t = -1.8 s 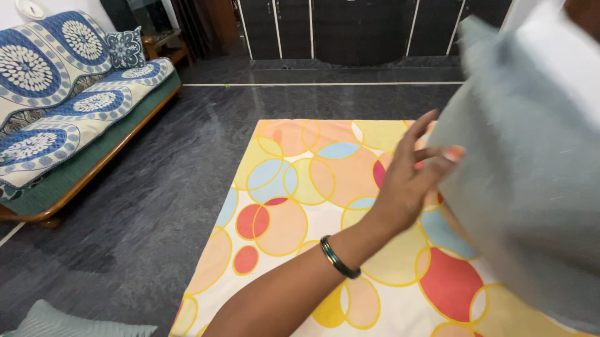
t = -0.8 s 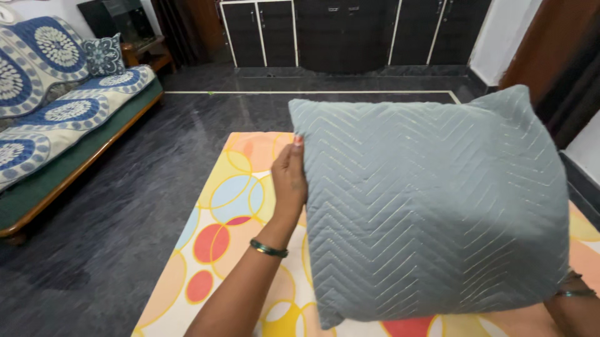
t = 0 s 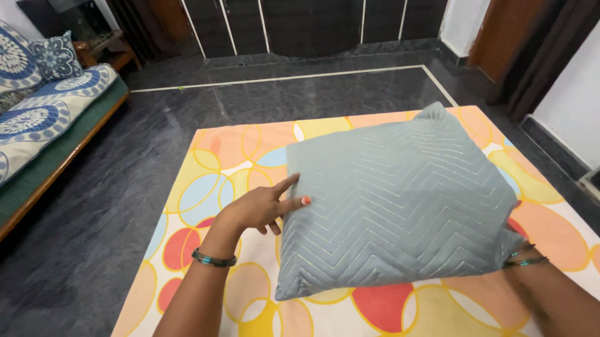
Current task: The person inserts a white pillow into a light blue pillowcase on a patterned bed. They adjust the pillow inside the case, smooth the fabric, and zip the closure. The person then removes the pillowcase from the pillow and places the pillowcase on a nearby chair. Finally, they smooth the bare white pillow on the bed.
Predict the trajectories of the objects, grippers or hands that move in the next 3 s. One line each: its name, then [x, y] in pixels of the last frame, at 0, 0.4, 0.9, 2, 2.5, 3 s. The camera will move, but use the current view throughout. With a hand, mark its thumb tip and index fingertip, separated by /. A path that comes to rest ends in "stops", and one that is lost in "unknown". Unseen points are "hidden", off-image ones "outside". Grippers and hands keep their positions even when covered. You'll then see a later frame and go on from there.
light blue quilted pillowcase: [396, 206] [395, 202] [382, 203] [391, 217] [386, 220] [293, 206]
white striped pillow: hidden hidden [496, 262] hidden hidden [449, 215]
left hand: [307, 201]/[290, 180] [288, 242]/[284, 238] [237, 232]/[238, 217] [300, 94]/[312, 105] [268, 79]/[278, 94] [125, 133]/[135, 147]
right hand: [464, 176]/[448, 160] [455, 177]/[437, 165] [467, 165]/[448, 158] [514, 166]/[495, 154] [501, 162]/[487, 156] [521, 149]/[504, 151]

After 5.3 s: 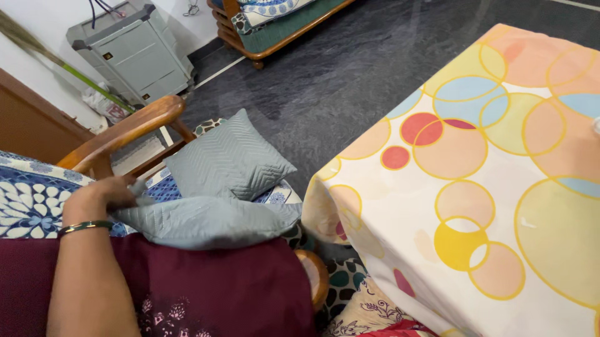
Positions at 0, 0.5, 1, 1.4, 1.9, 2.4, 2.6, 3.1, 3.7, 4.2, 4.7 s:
left hand: [138, 202]/[136, 184] [159, 185]/[152, 151] [452, 244]/[476, 177] outside outside outside outside outside [575, 280]/[589, 269] [583, 290]/outside [544, 279]/[571, 278]

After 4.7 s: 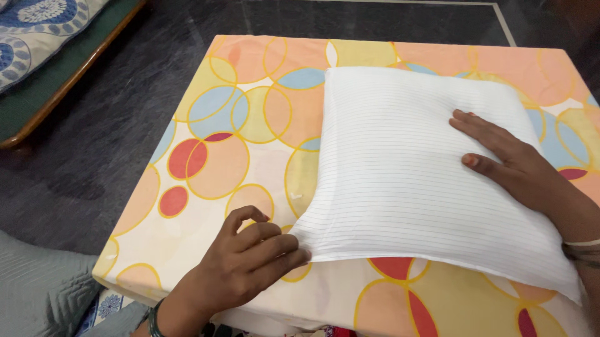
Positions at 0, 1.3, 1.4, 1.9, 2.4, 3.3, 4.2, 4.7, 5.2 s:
white striped pillow: [431, 173] [424, 168] [423, 168] [436, 173] [419, 158] [417, 168] [424, 162] [414, 177] [420, 164]
left hand: [293, 260]/[304, 249] [470, 172]/[461, 84] [463, 194]/[455, 104] [435, 249]/[447, 163] [431, 231]/[450, 164] [419, 210]/[442, 167] [426, 219]/[427, 146] [410, 190]/[429, 160] [423, 219]/[429, 163]
right hand: [463, 160]/[454, 124] [419, 193]/[403, 156] [421, 191]/[408, 143] [463, 110]/[472, 78] [343, 148]/[328, 109] [361, 126]/[360, 89] [452, 83]/[462, 76] [441, 105]/[449, 110] [451, 81]/[459, 84]

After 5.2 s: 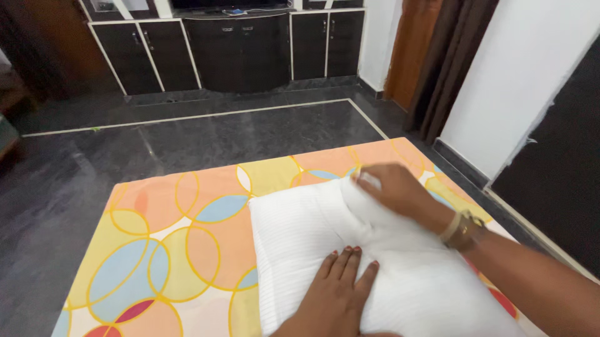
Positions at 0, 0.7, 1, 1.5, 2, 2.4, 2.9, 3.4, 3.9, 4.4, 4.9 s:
white striped pillow: [361, 267] [361, 265] [361, 264] [373, 270] [355, 264] [358, 259] [365, 255] [362, 264] [364, 272] [341, 263] [350, 260]
left hand: [385, 326]/[368, 263] [368, 298]/[375, 265] [376, 292]/[382, 262] [371, 288]/[371, 266] [379, 302]/[380, 260] [377, 320]/[380, 262] [378, 311]/[380, 264] outside/[374, 256] outside/[356, 253] outside/[368, 276] [401, 328]/[390, 260]
right hand: [356, 187]/[362, 186] [372, 168]/[377, 171] [289, 178]/[292, 179] [315, 306]/[309, 274] [263, 217]/[270, 209] [263, 200]/[270, 203] [281, 272]/[282, 253] [269, 194]/[279, 191] [416, 213]/[424, 199] [379, 245]/[371, 213] [422, 213]/[426, 192]

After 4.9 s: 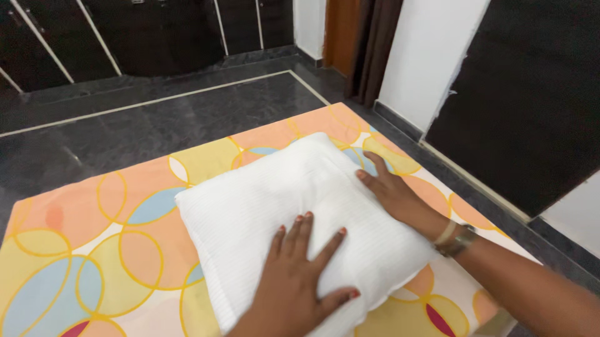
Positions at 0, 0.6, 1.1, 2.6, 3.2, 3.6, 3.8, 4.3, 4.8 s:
white striped pillow: [300, 234] [314, 244] [293, 249] [288, 251] [287, 239] [278, 245] [287, 242] [294, 240] [292, 248]
left hand: [351, 287]/[334, 226] [219, 253]/[216, 248] [349, 271]/[337, 220] [348, 283]/[327, 231] [338, 287]/[321, 233] [342, 286]/[320, 234] [341, 284]/[324, 229] [340, 282]/[324, 229] [345, 280]/[326, 227]
right hand: [362, 176]/[365, 154] [391, 172]/[384, 150] [317, 149]/[330, 149] [315, 175]/[321, 177] [313, 152]/[321, 160] [288, 206]/[297, 204] [310, 174]/[318, 176] [312, 158]/[321, 162] [312, 165]/[317, 167]

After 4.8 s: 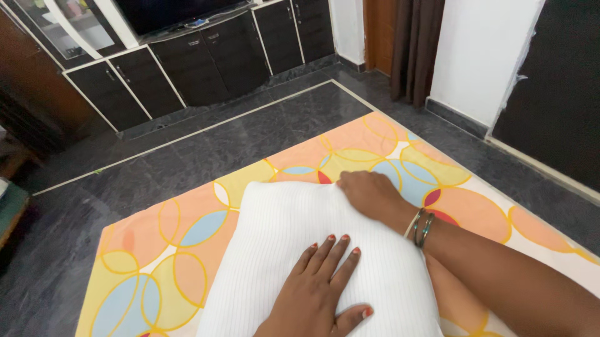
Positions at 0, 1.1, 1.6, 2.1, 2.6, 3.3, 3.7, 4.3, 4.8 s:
white striped pillow: [319, 271] [333, 268] [326, 265] [332, 256] [333, 259] [338, 256] [340, 261] [331, 257] [327, 253]
left hand: [369, 312]/[351, 252] [295, 262]/[246, 227] [284, 207]/[247, 175] [277, 176]/[266, 186] [291, 210]/[287, 195] [301, 209]/[293, 187] [294, 193]/[291, 190] [281, 191]/[244, 171] [254, 181]/[252, 179]
right hand: [341, 184]/[348, 186] [327, 214]/[334, 182] [315, 271]/[297, 237] [313, 247]/[296, 216] [309, 219]/[315, 172] [309, 214]/[304, 182] [308, 208]/[313, 195] [341, 188]/[339, 185] [344, 172]/[337, 175]

